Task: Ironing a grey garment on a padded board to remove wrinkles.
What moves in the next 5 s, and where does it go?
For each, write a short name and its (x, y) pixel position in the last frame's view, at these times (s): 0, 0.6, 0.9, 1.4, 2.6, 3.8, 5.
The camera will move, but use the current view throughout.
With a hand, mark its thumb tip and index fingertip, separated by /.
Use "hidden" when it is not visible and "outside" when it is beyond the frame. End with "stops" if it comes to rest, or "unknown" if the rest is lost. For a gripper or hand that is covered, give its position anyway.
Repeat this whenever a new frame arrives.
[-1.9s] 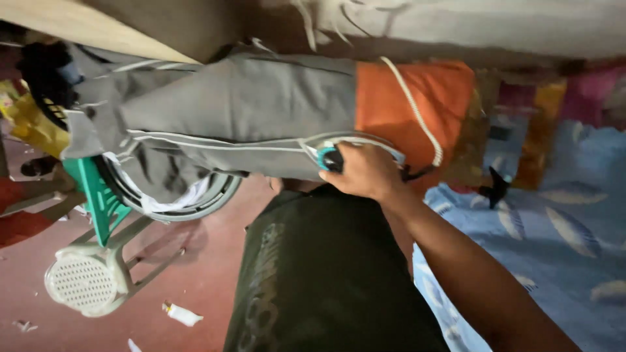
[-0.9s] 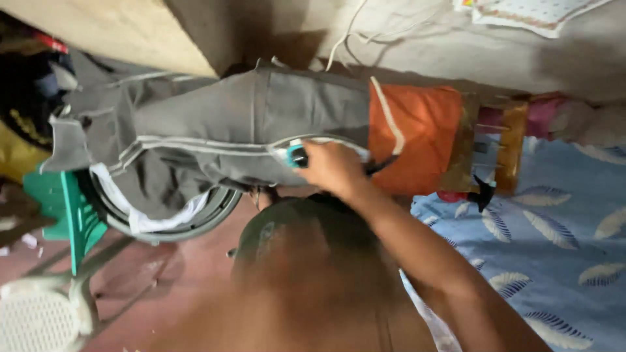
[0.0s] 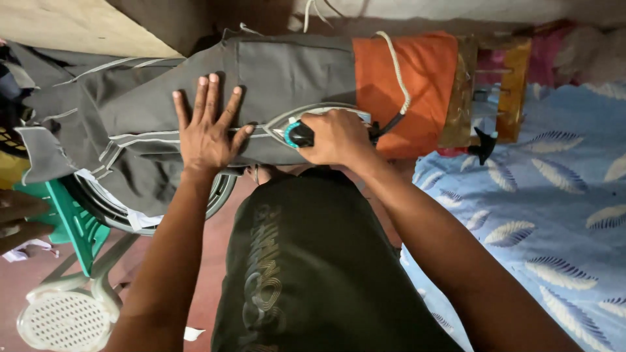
clothes iron with teal dial: (319, 128) (302, 117) (304, 115) (311, 117) (362, 131) (375, 137) (284, 117)
grey garment with white stripes: (196, 110) (196, 110) (196, 110) (196, 110) (196, 112) (213, 121) (204, 112)
left hand: (253, 127)/(241, 88) (249, 121)/(236, 79) (263, 111)/(246, 76) (272, 121)/(247, 79) (272, 125)/(246, 83) (231, 104)/(200, 83) (203, 79)/(167, 63)
right hand: (302, 147)/(313, 131) (284, 124)/(298, 107) (282, 118)/(302, 101) (292, 116)/(312, 105) (351, 121)/(376, 118) (359, 149)/(374, 135) (242, 131)/(274, 121)

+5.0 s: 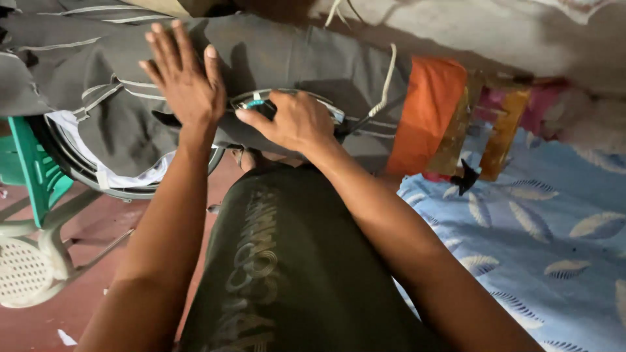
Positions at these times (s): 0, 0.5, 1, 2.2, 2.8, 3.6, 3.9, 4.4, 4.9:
clothes iron with teal dial: (286, 110) (302, 107) (311, 126) (346, 141) (325, 133) (306, 121) (301, 120) (277, 112) (333, 128)
left hand: (209, 49)/(174, 22) (220, 52)/(192, 22) (217, 50)/(193, 27) (212, 51)/(191, 32) (215, 50)/(183, 19) (188, 44)/(163, 29) (188, 39)/(165, 24) (193, 44)/(168, 28) (190, 47)/(164, 26)
right hand: (240, 114)/(275, 111) (286, 73)/(306, 98) (284, 139)/(314, 127) (322, 143)/(346, 140) (301, 141)/(332, 138) (279, 129)/(310, 122) (277, 128)/(308, 123) (243, 126)/(273, 117) (308, 137)/(337, 131)

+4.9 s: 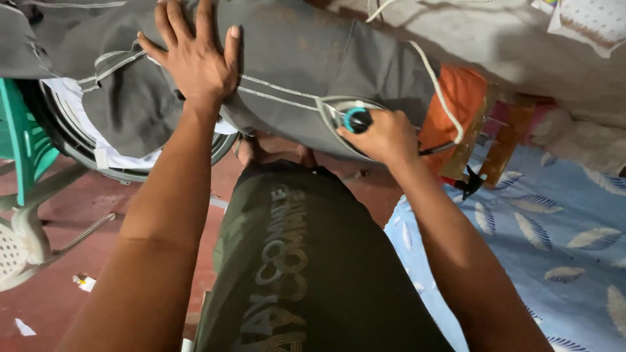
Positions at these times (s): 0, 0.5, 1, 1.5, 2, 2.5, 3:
clothes iron with teal dial: (364, 123) (356, 120) (309, 107) (393, 132) (378, 130) (350, 115) (343, 117)
left hand: (237, 24)/outside (237, 21)/outside (235, 45)/(205, 2) (310, 145)/(299, 101) (305, 142)/(292, 99) (287, 131)/(271, 88) (270, 126)/(259, 85)
right hand: (339, 131)/(367, 126) (331, 133)/(361, 122) (279, 122)/(295, 113) (373, 136)/(390, 130) (355, 139)/(370, 133) (326, 128)/(338, 118) (325, 125)/(325, 120)

